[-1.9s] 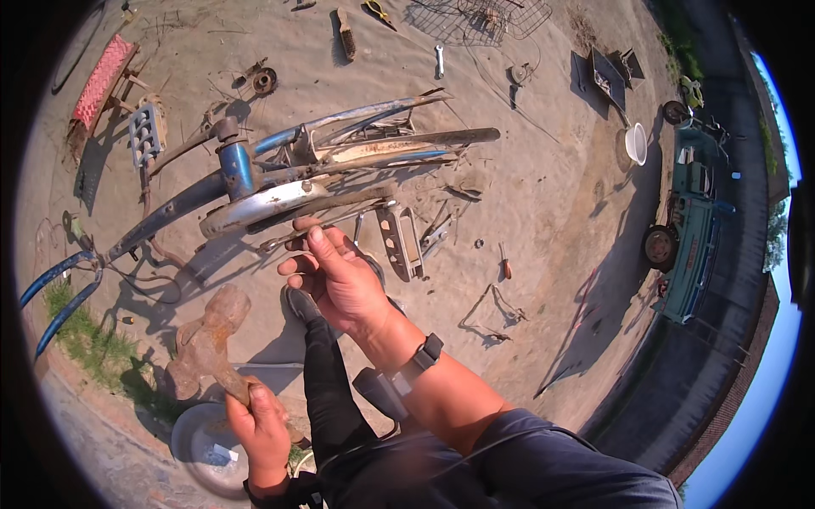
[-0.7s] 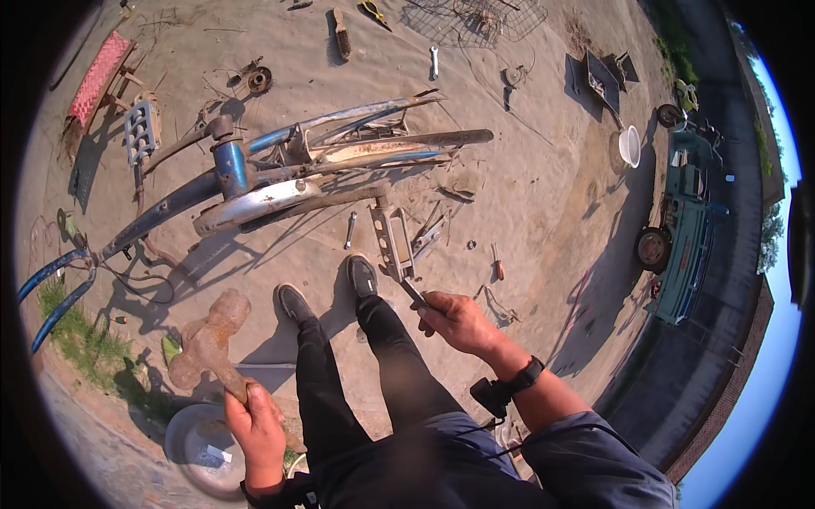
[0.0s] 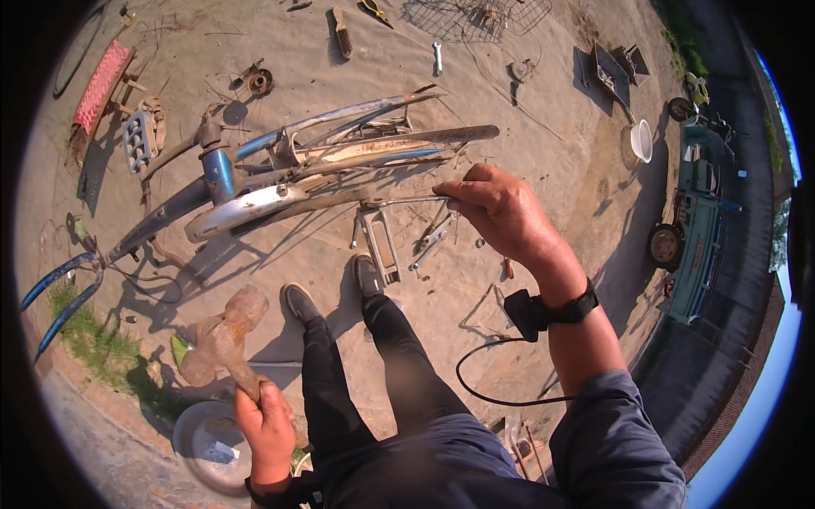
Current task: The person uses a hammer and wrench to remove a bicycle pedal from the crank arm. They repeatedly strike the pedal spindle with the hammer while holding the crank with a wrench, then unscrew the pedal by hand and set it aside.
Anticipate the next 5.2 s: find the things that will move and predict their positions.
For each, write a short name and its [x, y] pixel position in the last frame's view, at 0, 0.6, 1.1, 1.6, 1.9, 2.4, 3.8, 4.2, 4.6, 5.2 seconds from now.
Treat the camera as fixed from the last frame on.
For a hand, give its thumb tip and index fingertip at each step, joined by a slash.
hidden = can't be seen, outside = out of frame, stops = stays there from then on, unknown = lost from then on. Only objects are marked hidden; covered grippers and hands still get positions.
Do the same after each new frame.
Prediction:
rusty ball-peen hammer: [230, 352] [268, 352] [286, 351] [274, 358] [249, 369] [195, 399] [140, 399] [98, 377] [67, 371] [159, 339]
long open-ended wrench: [410, 200] [394, 196] [401, 196] [418, 166] [424, 177] [114, 282] [145, 266] [159, 246] [153, 249] [157, 256]
metal bicycle pedal on crank arm: [379, 244] [379, 244] [379, 244] [377, 244] [349, 286] [176, 371] [180, 381] [193, 372] [188, 372] [183, 380]
left hand: [265, 382]/[269, 387] [300, 381]/[302, 385] [318, 378]/[322, 386] [306, 385]/[309, 391] [279, 395]/[285, 401] [225, 421]/[236, 425] [165, 428]/[191, 435] [118, 424]/[160, 444] [100, 396]/[112, 398] [189, 406]/[175, 398]
right hand: [454, 204]/[442, 191] [422, 204]/[411, 191] [449, 177]/[439, 174] [383, 181]/[360, 176] [344, 213]/[323, 199] [146, 317]/[144, 293] [150, 302]/[151, 296] [148, 287]/[165, 289] [143, 284]/[163, 288] [151, 274]/[175, 278]

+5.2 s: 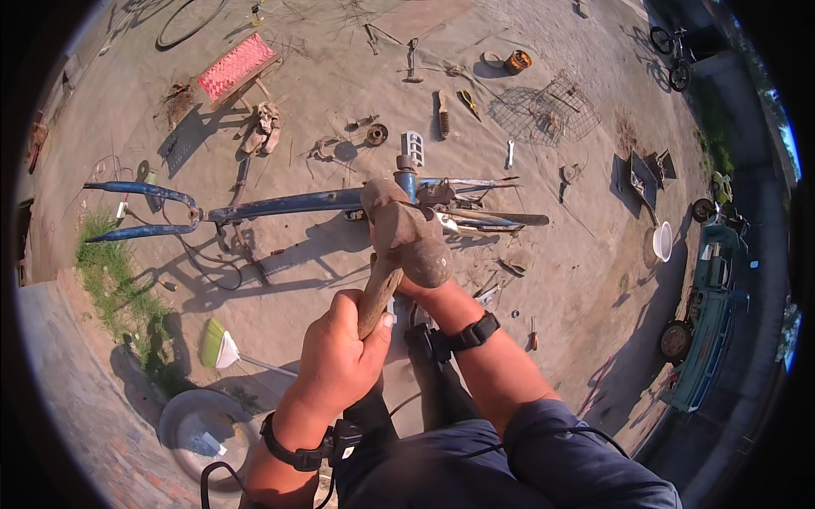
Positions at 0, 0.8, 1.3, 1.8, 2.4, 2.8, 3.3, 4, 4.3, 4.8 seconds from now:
rusty ball-peen hammer: [392, 257] [254, 280] [257, 280] [319, 221] [470, 185] [483, 177] [480, 199] [467, 179] [493, 155] [490, 141]
long open-ended wrench: [391, 214] [420, 218] [442, 224] [515, 248] [494, 236] hidden hidden [500, 226] [508, 216] [493, 217]
metal bicycle pedal on crank arm: [378, 297] [391, 294] [399, 294] [457, 274] hidden hidden hidden hidden hidden hidden
left hand: [383, 312]/[369, 305] [298, 323]/[295, 323] [295, 327]/[291, 327] [338, 283]/[328, 285] [440, 198]/[423, 186] [452, 179]/[444, 168] [442, 186]/[455, 169] [433, 195]/[419, 187] [472, 176]/[448, 174] [470, 164]/[455, 167]
right hand: [365, 225]/[375, 237] [380, 231]/[387, 231] [405, 232]/[416, 237] [485, 235]/[470, 251] [483, 234]/[467, 252] [468, 228]/[461, 241] [471, 232]/[466, 239] [477, 235]/[471, 240] [478, 233]/[471, 240] [465, 230]/[458, 238]

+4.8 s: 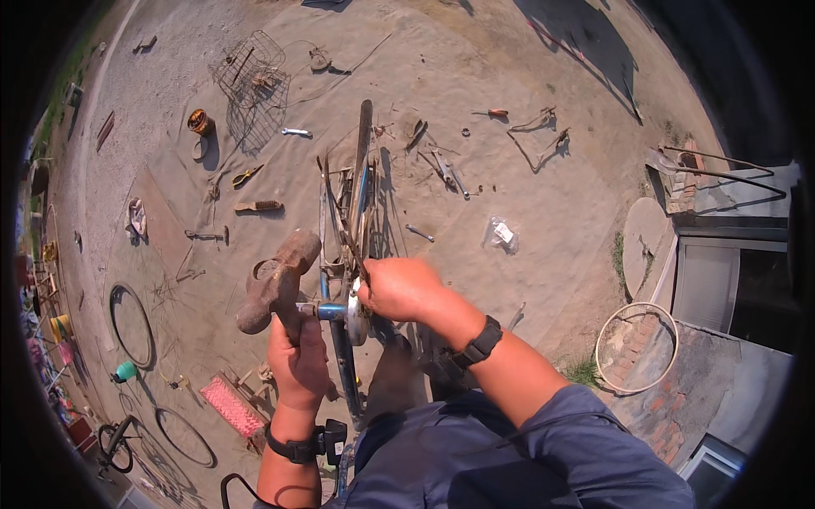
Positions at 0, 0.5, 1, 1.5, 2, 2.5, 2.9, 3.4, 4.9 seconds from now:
rusty ball-peen hammer: [281, 290] [287, 350] [328, 420] [335, 419] [321, 408] [319, 417] [318, 429] [322, 429] [329, 383]
long open-ended wrench: [353, 248] [374, 335] [394, 401] [392, 406] [373, 408] [404, 345] [397, 325] [394, 317] [383, 335]
left hand: [306, 317]/[310, 323] [320, 373]/[315, 375] [363, 443]/[362, 428] [386, 435]/[368, 416] [372, 414]/[355, 408] [372, 424]/[356, 416] [362, 433]/[352, 429] [364, 435]/[355, 430] [353, 409]/[351, 413]
right hand: [365, 286]/[374, 281] [372, 358]/[367, 342] [379, 387]/[373, 367] [385, 393]/[375, 361] [390, 389]/[376, 379] [386, 370]/[374, 366] [393, 353]/[381, 348] [395, 345]/[385, 344] [369, 373]/[382, 343]

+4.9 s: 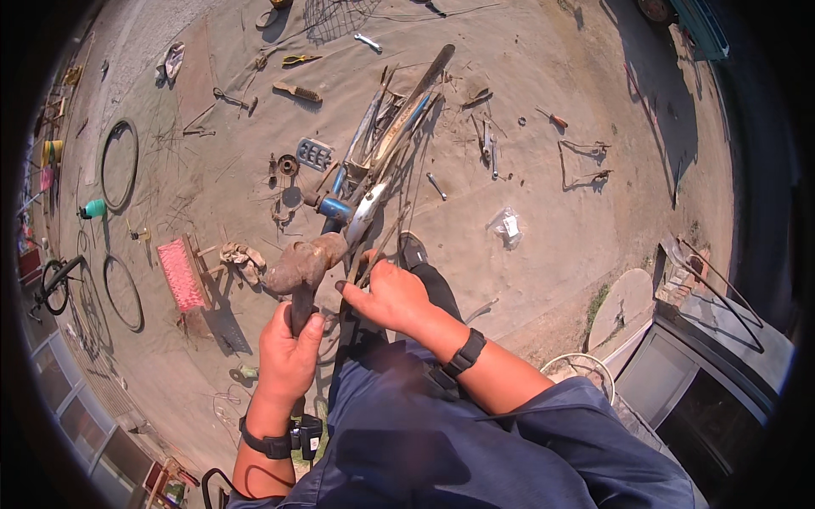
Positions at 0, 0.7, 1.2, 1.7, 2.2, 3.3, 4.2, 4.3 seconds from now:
rusty ball-peen hammer: [304, 277] [300, 234] [288, 230] [332, 235] [319, 250] [347, 223] [316, 258] [337, 246]
long open-ended wrench: [376, 255] [368, 249] [367, 244] [370, 235] [370, 236] [367, 235] stops
left hand: [319, 314]/[313, 319] [289, 282]/[287, 282] [279, 277]/[281, 286] [315, 282]/[309, 266] [312, 304]/[310, 283] [326, 278]/[314, 265] [321, 297]/[304, 293] [324, 282]/[305, 282]
right hand: [345, 287]/[370, 263] [344, 271]/[390, 232] [339, 286]/[352, 272] stops

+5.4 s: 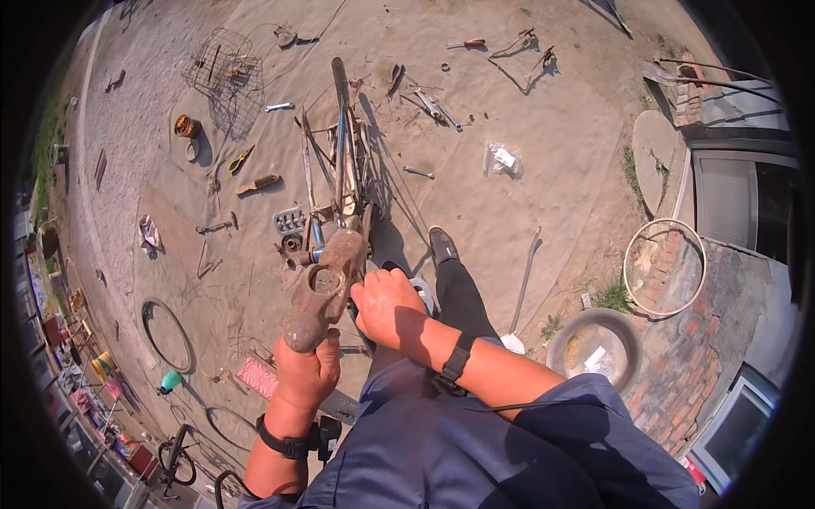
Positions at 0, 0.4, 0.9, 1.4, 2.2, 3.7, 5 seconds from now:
rusty ball-peen hammer: [325, 290] [330, 275] [264, 275] [283, 322] [301, 333] [358, 351] [377, 345]
long open-ended wrench: hidden hidden hidden [367, 293] [333, 295] [350, 277] [350, 277]
metal bicycle pedal on crank arm: [423, 294] [422, 295] [426, 297] [413, 312] [419, 306] [407, 297] [400, 290]
left hand: [332, 320]/[320, 321] [335, 313]/[322, 313] [276, 318]/[286, 330] [297, 353]/[305, 366] [315, 361]/[325, 373] [374, 379]/[372, 379] [396, 381]/[381, 368]
right hand: [363, 306]/[367, 296] [366, 311]/[369, 299] [365, 311]/[370, 296] [380, 285]/[371, 286] [377, 285]/[381, 276] [407, 315]/[405, 291] [402, 307]/[406, 286]

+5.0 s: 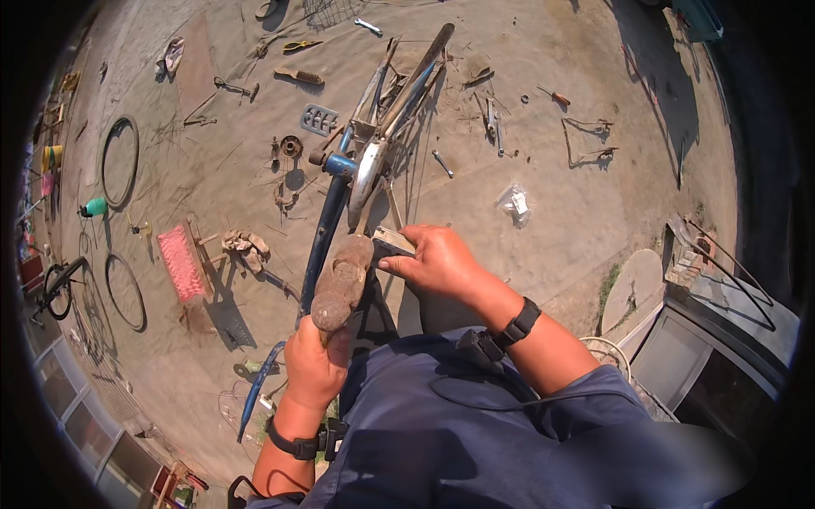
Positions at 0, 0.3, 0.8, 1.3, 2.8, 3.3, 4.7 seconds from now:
rusty ball-peen hammer: [341, 285] [344, 268] [327, 283] [286, 297] [287, 284] [358, 249] [329, 301]
metal bicycle pedal on crank arm: [393, 246] [396, 243] [395, 239] [394, 248] [423, 227] [440, 207] [442, 183]
left hand: [339, 335]/[329, 312] [334, 321]/[326, 311] [327, 326]/[320, 321] [298, 336]/[306, 329] [295, 309]/[321, 322] [372, 272]/[404, 279] [355, 316]/[378, 314]
right hand: [386, 262]/[400, 246] [385, 262]/[400, 246] [387, 256]/[400, 240] [388, 266]/[404, 248] [419, 237]/[427, 221] [438, 214]/[447, 199] [434, 183]/[446, 183]

